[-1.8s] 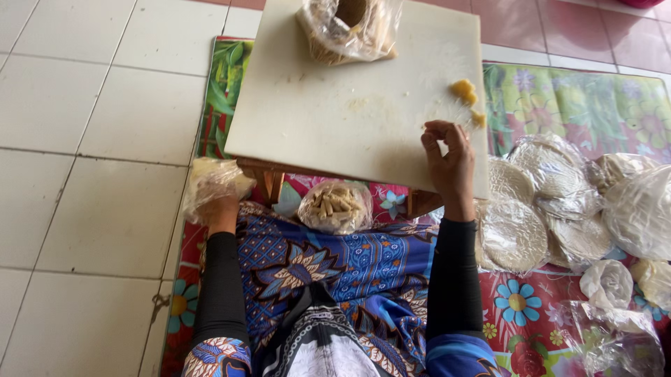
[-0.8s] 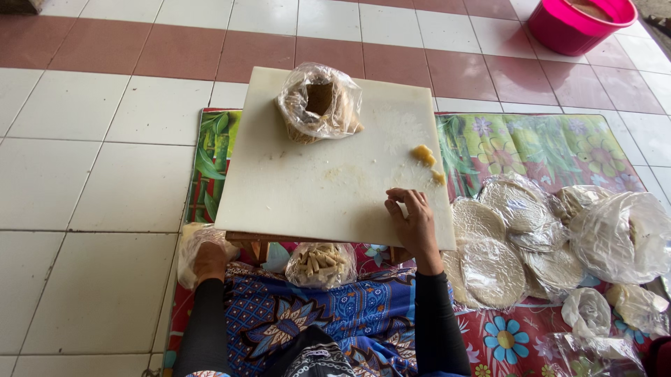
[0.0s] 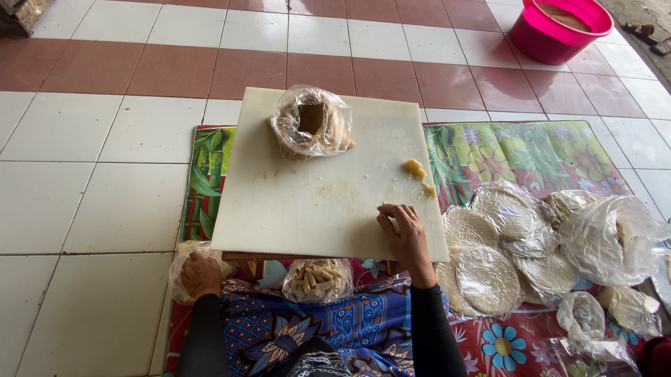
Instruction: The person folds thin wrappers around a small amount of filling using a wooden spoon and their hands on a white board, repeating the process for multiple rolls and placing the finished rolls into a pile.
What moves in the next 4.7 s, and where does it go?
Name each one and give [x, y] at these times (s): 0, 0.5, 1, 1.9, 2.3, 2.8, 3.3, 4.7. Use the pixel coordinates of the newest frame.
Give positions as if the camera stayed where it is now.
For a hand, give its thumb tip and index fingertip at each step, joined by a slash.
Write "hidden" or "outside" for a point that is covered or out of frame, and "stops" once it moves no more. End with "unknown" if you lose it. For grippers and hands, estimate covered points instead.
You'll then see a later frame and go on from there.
stack of thin triangular wrappers: hidden hidden hidden [213, 269] [230, 303] [278, 231] [273, 203] [273, 203]
left hand: [210, 252]/[194, 254] [206, 256]/[205, 259] [206, 263]/[202, 268] [195, 266]/[197, 268] [214, 295]/[220, 286] [266, 220]/[271, 208] [265, 182]/[265, 173] [345, 211]/[351, 205]
right hand: [381, 217]/[381, 209] [381, 217]/[381, 209] [381, 217]/[381, 210] [382, 216]/[383, 209] [381, 213]/[382, 207] [384, 215]/[385, 208] [384, 215]/[385, 209] [353, 219]/[358, 207]

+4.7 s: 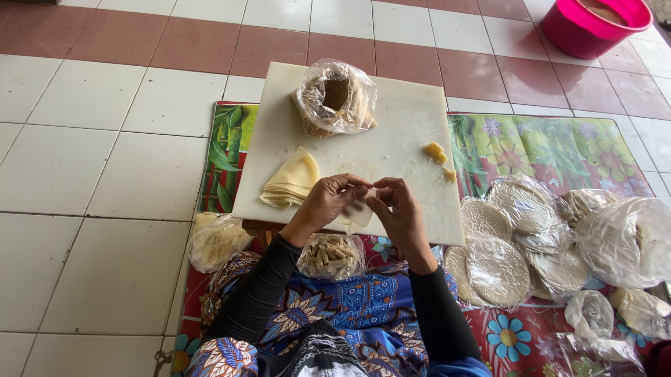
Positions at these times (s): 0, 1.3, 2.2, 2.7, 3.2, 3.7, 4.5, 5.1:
single thin wrapper: [356, 209] [361, 201] [357, 192] stops
left hand: [364, 190]/[370, 185] [345, 190]/[349, 183] [354, 173]/[352, 166] [340, 192]/[343, 181] [350, 202]/[350, 191] [365, 214]/[358, 194] stops
right hand: [371, 199]/[376, 187] [358, 225]/[360, 217] [372, 204]/[373, 202] [372, 206]/[374, 203] [396, 204]/[390, 200] [457, 177]/[448, 159] [381, 188]/[358, 171] [391, 181]/[364, 174]

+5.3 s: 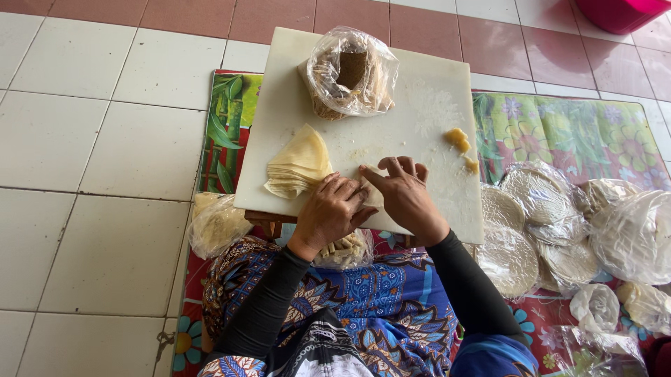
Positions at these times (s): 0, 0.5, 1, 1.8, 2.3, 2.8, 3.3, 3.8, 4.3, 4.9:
small wooden spoon: hidden hidden hidden hidden [359, 93] [363, 80] [383, 78] [392, 179] [383, 195] [391, 95]
left hand: [377, 210]/[367, 187] [377, 211]/[367, 187] [377, 209]/[365, 190] [376, 207]/[364, 193] [367, 201]/[360, 185] [346, 179]/[340, 173] [346, 181]/[341, 176] [346, 188]/[338, 186] [347, 186]/[340, 186] [351, 187]/[346, 184]
right hand: [389, 187]/[362, 170] [403, 187]/[370, 180] [405, 185]/[380, 176] [406, 190]/[378, 180] [362, 110]/[363, 88] [382, 74]/[377, 73] [415, 81]/[409, 80] [426, 180]/[421, 177] [410, 212]/[405, 203] [414, 106]/[414, 100]

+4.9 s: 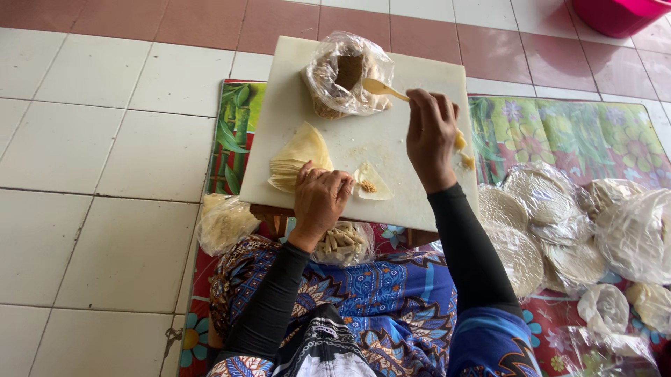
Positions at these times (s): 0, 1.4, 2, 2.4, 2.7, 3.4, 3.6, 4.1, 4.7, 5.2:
small wooden spoon: [388, 90] [364, 78] [356, 70] [361, 77] [371, 73] [387, 177] [384, 178] [391, 168] [356, 77] hidden
right hand: [410, 100]/[410, 94] [391, 77]/[386, 77] [369, 75]/[366, 73] [386, 72]/[380, 73] [402, 72]/[397, 70] [416, 175]/[414, 175] [411, 178]/[409, 177] [424, 169]/[424, 166] [366, 77]/[361, 72] [370, 177]/[362, 168]

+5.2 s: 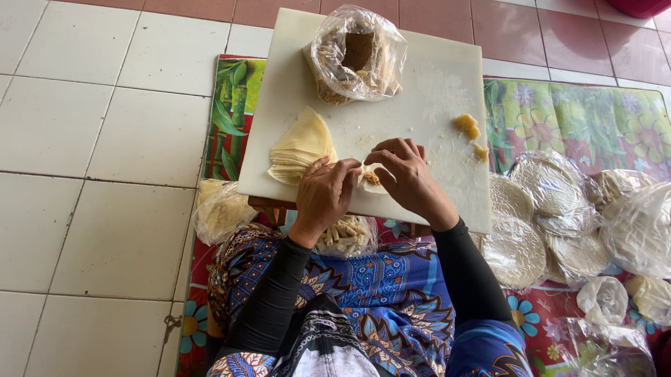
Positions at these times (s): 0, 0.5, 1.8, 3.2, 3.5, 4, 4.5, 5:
single thin wrapper: [373, 178] [370, 176] [375, 174] [372, 168] stops
left hand: [355, 171]/[355, 163] [350, 169]/[352, 165] [369, 185]/[367, 173] [368, 186]/[364, 175] [362, 177]/[364, 172] [367, 170]/[367, 163] [366, 177]/[366, 169] [362, 169]/[365, 165]
right hand: [376, 173]/[368, 163] [373, 182]/[371, 179] [391, 184]/[390, 178] [376, 188]/[369, 178] [378, 185]/[373, 175] [379, 176]/[378, 166] [375, 180]/[372, 175] [375, 180]/[376, 176]

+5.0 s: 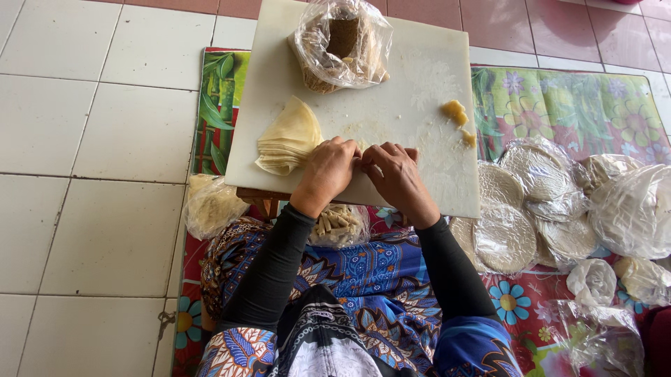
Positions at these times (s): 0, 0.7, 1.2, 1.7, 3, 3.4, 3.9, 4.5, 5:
single thin wrapper: [360, 151] [359, 148] [357, 149] [356, 149] [359, 129] [357, 126] [348, 168] hidden hidden
left hand: [351, 157]/[354, 152] [352, 154]/[355, 150] [356, 155]/[352, 151] [354, 148]/[351, 145] [326, 139]/[324, 132] [327, 140]/[325, 133] [345, 175]/[341, 150] [295, 176]/[288, 168] [328, 146]/[298, 119]
right hand: [364, 166]/[365, 162] [364, 160]/[364, 159] [364, 158]/[366, 157] [363, 156]/[365, 152] [378, 136]/[361, 117] [360, 129]/[361, 125] [359, 165]/[353, 162] [337, 232]/[334, 219] [341, 237]/[341, 225]

